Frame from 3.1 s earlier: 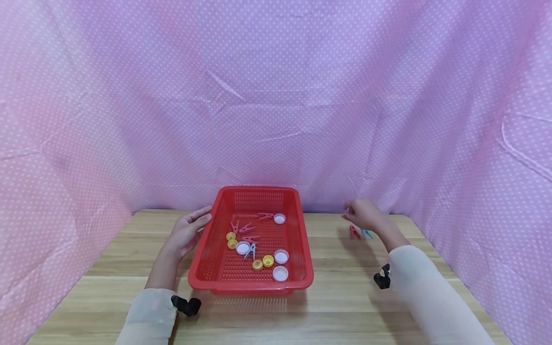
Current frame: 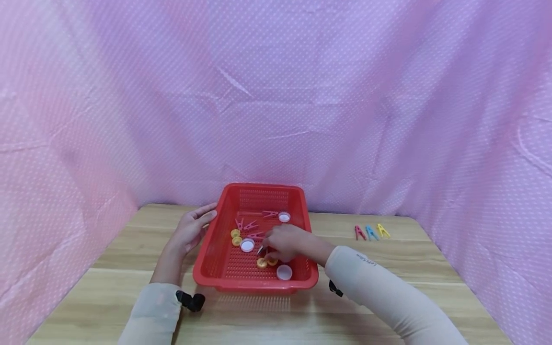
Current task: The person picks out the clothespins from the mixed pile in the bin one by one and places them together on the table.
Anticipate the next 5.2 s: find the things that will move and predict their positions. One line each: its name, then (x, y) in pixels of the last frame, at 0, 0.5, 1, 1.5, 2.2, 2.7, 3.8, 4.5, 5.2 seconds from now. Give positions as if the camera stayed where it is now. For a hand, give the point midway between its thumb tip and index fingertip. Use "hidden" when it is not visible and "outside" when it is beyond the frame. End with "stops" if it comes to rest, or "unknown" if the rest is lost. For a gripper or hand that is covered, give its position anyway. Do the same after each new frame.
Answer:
grey clothespin: (261, 249) (261, 251) (261, 246) (263, 247) (263, 243) (266, 234) (303, 207) (338, 204) (345, 220)
right hand: (262, 259) (258, 260) (263, 258) (264, 256) (262, 252) (265, 240) (302, 214) (337, 209) (344, 225)

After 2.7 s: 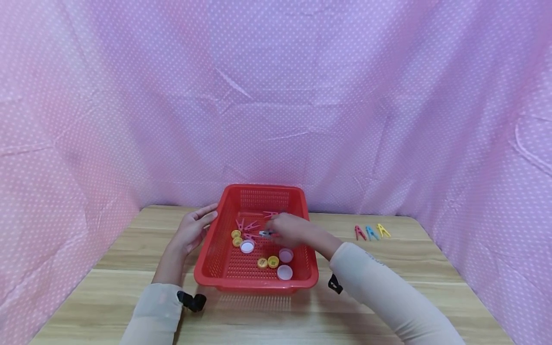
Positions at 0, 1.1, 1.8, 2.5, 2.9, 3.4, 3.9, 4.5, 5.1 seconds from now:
grey clothespin: (267, 234) (302, 208) (338, 204) (345, 220) (341, 227) (342, 228) stops
right hand: (265, 240) (302, 214) (336, 209) (344, 225) (341, 231) (339, 234) (338, 236) (340, 227) (323, 213)

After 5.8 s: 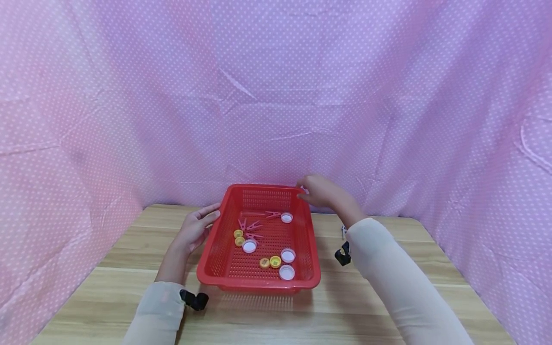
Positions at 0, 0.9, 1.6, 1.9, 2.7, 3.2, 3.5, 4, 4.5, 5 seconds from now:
pink clothespin: (254, 226) (254, 226) (254, 226) (254, 226) (252, 230) (251, 238) stops
right hand: (295, 195) (260, 198) (259, 216) (263, 220) (255, 230) (257, 239) (257, 238) (253, 234) (251, 239) (249, 241)

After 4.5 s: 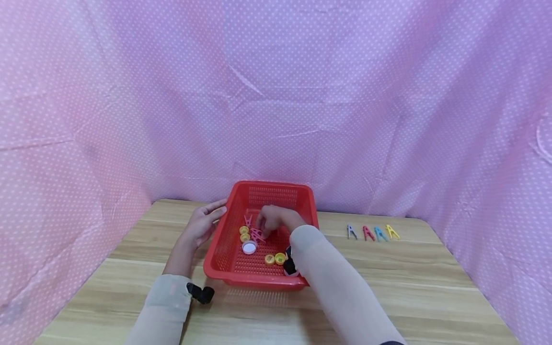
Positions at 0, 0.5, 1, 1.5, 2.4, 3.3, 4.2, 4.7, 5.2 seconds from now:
pink clothespin: (256, 234) (255, 233) (255, 231) (251, 225) (246, 204) (285, 192) (365, 215) (391, 235) (398, 246)
right hand: (257, 235) (254, 237) (256, 235) (250, 229) (247, 208) (286, 197) (366, 221) (392, 240) (399, 252)

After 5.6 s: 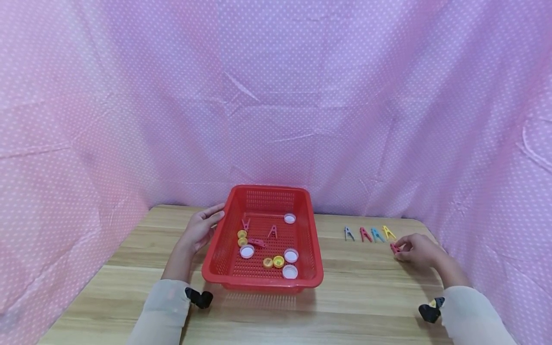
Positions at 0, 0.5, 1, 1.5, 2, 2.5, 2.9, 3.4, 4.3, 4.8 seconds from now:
right hand: (397, 255) (393, 244) (353, 224) (308, 222) (276, 231) (267, 236) (263, 236) (261, 241) (261, 252) (258, 261)

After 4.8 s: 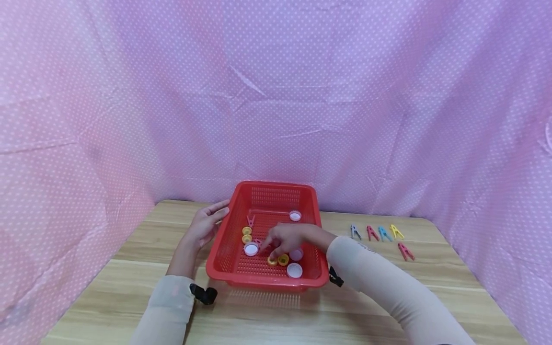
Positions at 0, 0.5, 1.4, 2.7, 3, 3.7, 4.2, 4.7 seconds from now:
pink clothespin: (260, 246) (268, 248) (266, 249) (277, 222) (292, 217) (335, 216) (365, 226) (382, 240)
right hand: (263, 259) (265, 252) (266, 253) (280, 226) (295, 221) (340, 221) (370, 231) (388, 248)

